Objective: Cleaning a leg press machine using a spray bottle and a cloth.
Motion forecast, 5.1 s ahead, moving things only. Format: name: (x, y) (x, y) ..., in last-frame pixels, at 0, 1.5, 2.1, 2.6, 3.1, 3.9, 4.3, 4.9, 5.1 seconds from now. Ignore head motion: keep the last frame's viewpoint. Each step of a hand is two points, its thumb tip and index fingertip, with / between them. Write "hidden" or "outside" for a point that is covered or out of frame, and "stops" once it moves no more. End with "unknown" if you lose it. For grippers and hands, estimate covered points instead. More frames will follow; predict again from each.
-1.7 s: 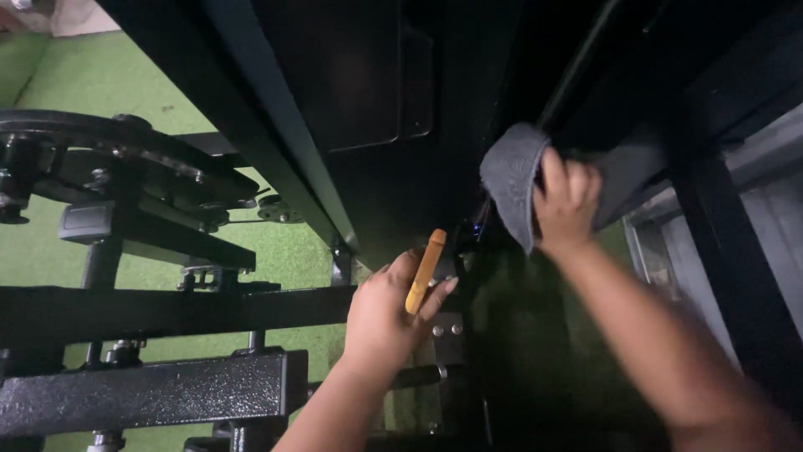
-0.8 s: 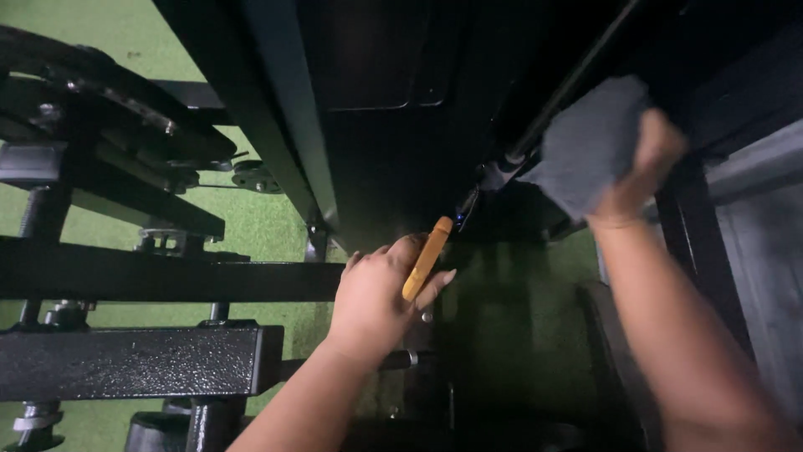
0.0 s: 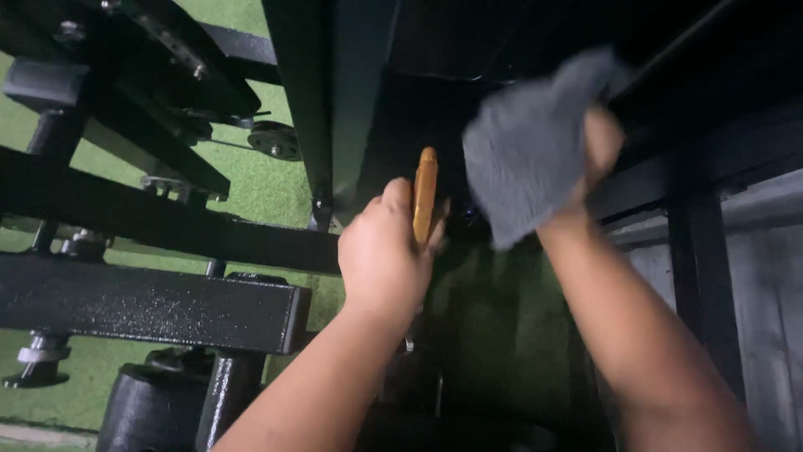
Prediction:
orange spray bottle: (424, 207) (271, 208) (308, 216) (335, 216) (433, 233) (457, 233) (441, 236) (441, 233) (435, 239)
grey cleaning cloth: (533, 151) hidden (420, 204) (421, 205) (522, 175) (498, 185) (546, 219) (559, 168) (517, 179)
left hand: (449, 209)/(412, 203) (301, 218)/(252, 197) (326, 240)/(286, 212) (352, 246)/(314, 213) (430, 250)/(410, 215) (450, 260)/(434, 220) (433, 256)/(429, 223) (432, 256)/(422, 224) (430, 259)/(422, 228)
right hand: (506, 148)/(512, 129) (303, 234)/(307, 218) (414, 235)/(409, 226) (387, 224)/(384, 202) (510, 175)/(490, 169) (540, 197)/(504, 180) (535, 195)/(517, 186) (530, 186)/(561, 178) (491, 183)/(518, 164)

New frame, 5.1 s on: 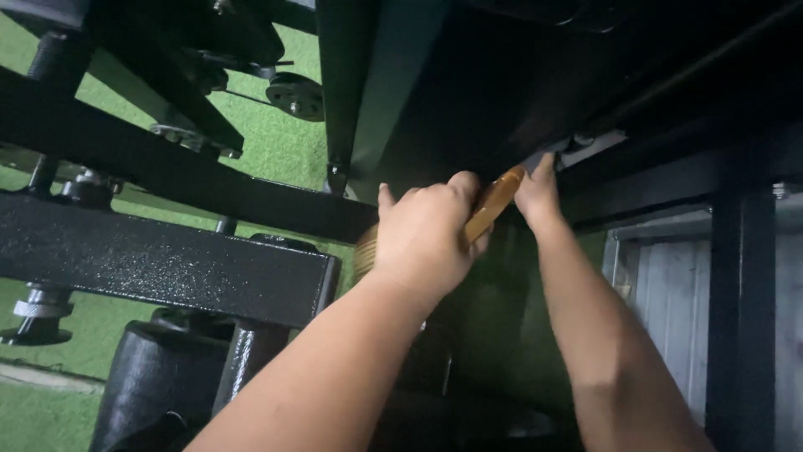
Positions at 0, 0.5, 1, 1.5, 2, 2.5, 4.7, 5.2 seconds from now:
orange spray bottle: (487, 211) (496, 206) (498, 197) (491, 195) (491, 188) (502, 176) hidden hidden
grey cleaning cloth: (542, 158) (554, 146) (547, 139) (565, 161) (593, 149) (561, 221) hidden hidden
left hand: (481, 233)/(472, 199) (482, 233)/(469, 200) (485, 221)/(473, 189) (483, 216)/(475, 184) (483, 210)/(477, 176) (494, 198)/(487, 165) unknown
right hand: (515, 162)/(543, 142) (509, 154)/(524, 147) (493, 153)/(512, 136) (583, 178)/(598, 161) (607, 189)/(601, 144) (581, 219)/(573, 195) unknown

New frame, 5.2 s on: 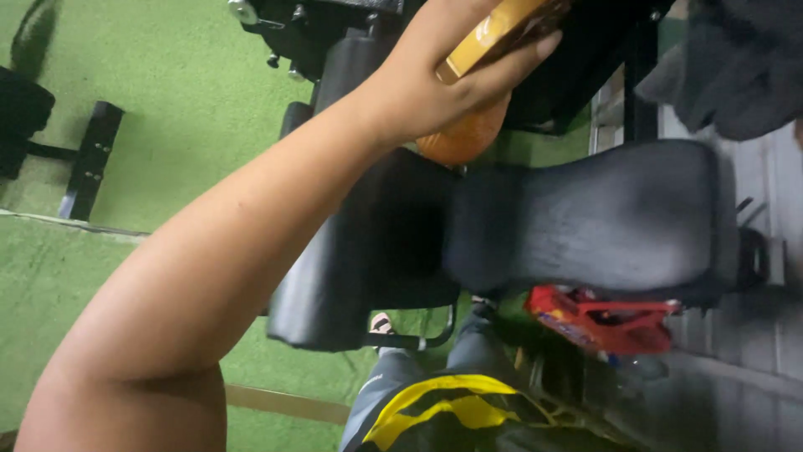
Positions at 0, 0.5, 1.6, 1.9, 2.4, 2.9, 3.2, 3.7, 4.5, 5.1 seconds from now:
orange spray bottle: (472, 98) (460, 115) (358, 119) (332, 133) (333, 147) (446, 227) (489, 269) (462, 272) (450, 242) (433, 193)
grey cleaning cloth: hidden (716, 116) (582, 155) (577, 145) (563, 158) (692, 285) (665, 391) (582, 357) (509, 309) (506, 161)
left hand: (537, 58)/(548, 4) (527, 84)/(538, 15) (400, 103)/(403, 29) (375, 128)/(379, 65) (374, 137)/(378, 89) (483, 232)/(505, 192) (523, 277)/(547, 247) (483, 280)/(501, 249) (467, 246)/(477, 234) (440, 200)/(453, 178)

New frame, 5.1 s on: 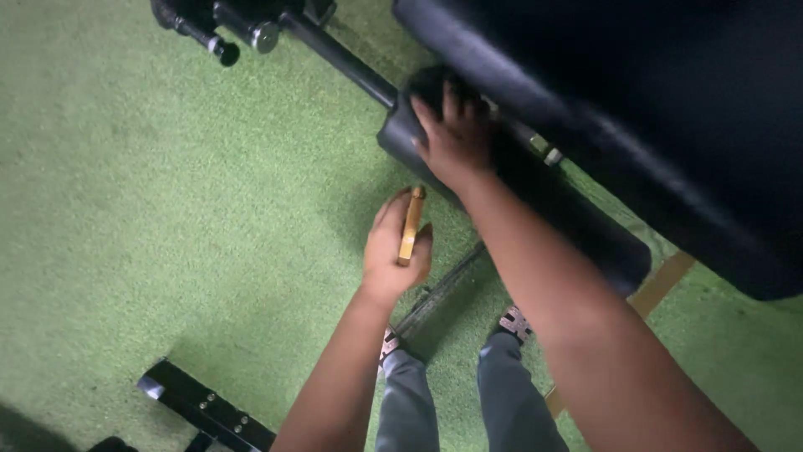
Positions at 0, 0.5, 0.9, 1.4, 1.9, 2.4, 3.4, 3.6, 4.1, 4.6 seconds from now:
orange spray bottle: (409, 234) (404, 225) (409, 226) (366, 248) (399, 245) (428, 247) (411, 273) stops
grey cleaning cloth: (439, 90) (472, 188) (566, 263) (390, 130) (477, 145) (620, 256) (519, 261) (544, 290) (457, 171) (557, 193)
left hand: (425, 232)/(414, 191) (412, 227)/(405, 191) (415, 232)/(408, 193) (372, 250)/(360, 210) (406, 253)/(401, 209) (433, 262)/(435, 215) (418, 276)/(412, 232) (415, 274)/(407, 231) (419, 273)/(411, 227) (418, 278)/(415, 236)
right hand: (417, 144)/(415, 99) (467, 222)/(441, 199) (528, 295)/(545, 270) (381, 174)/(369, 152) (459, 190)/(474, 155) (626, 236)/(640, 233) (524, 275)/(510, 259) (554, 281)/(532, 266) (460, 209)/(444, 187) (537, 224)/(575, 205)

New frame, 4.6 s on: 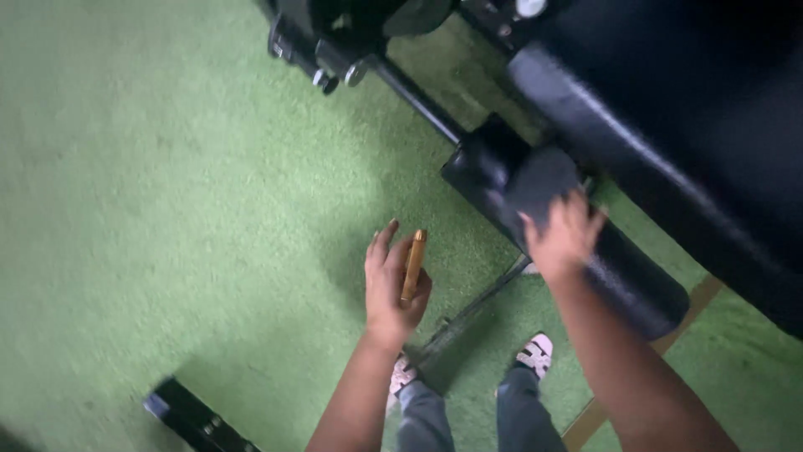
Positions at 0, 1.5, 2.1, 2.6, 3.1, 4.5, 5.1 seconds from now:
orange spray bottle: (412, 271) (433, 267) (436, 267) (433, 272) (427, 260) (379, 298) (371, 292)
grey cleaning cloth: (542, 185) (546, 273) (505, 213) (509, 187) (536, 214) (504, 175) (501, 201)
left hand: (418, 276)/(411, 234) (438, 269)/(439, 228) (441, 272)/(444, 229) (437, 275)/(451, 236) (429, 268)/(444, 234) (415, 270)/(420, 247) (417, 265)/(440, 241)
right hand: (526, 217)/(561, 194) (585, 307)/(606, 280) (499, 235)/(560, 202) (504, 207)/(513, 169) (542, 236)/(574, 196) (496, 183)/(509, 153) (499, 222)/(499, 198)

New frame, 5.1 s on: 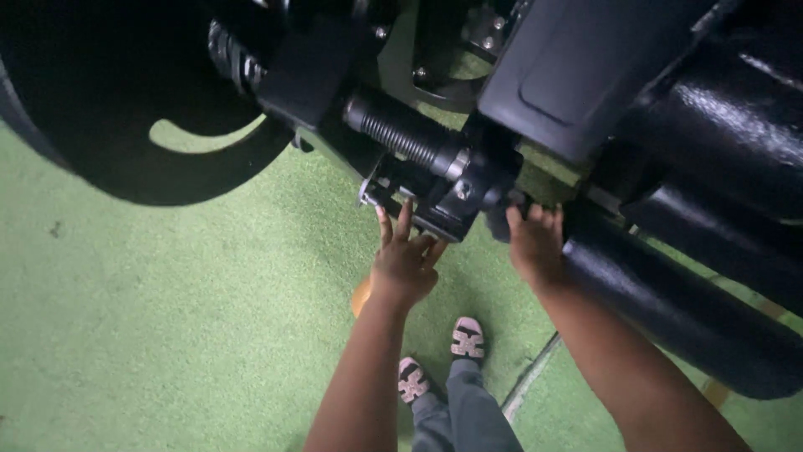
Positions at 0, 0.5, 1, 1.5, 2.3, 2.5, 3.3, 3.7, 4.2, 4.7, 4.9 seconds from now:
orange spray bottle: (376, 286) (423, 288) (382, 251) (342, 209) (316, 175) (323, 178) (349, 186) (331, 177) (168, 132) (108, 17) outside
grey cleaning cloth: (512, 213) (507, 219) (475, 199) (512, 189) (460, 178) (479, 181) (442, 253) outside (362, 28) (382, 22) (452, 38)
left hand: (425, 261)/(450, 239) (431, 294)/(448, 251) (391, 243)/(400, 189) (355, 221)/(361, 126) (347, 171)/(381, 98) (351, 178)/(386, 101) (383, 179)/(410, 100) (361, 163)/(378, 60) (186, 113)/(188, 41) (149, 16)/outside outside
right hand: (510, 235)/(510, 210) (529, 200)/(526, 179) (462, 216)/(500, 174) (480, 213)/(513, 157) (454, 200)/(490, 168) (486, 181)/(510, 193) (445, 271)/(475, 231) (412, 62)/(487, 5) (330, 68)/(370, 12) (380, 41)/(412, 4) (453, 26)/(480, 11)

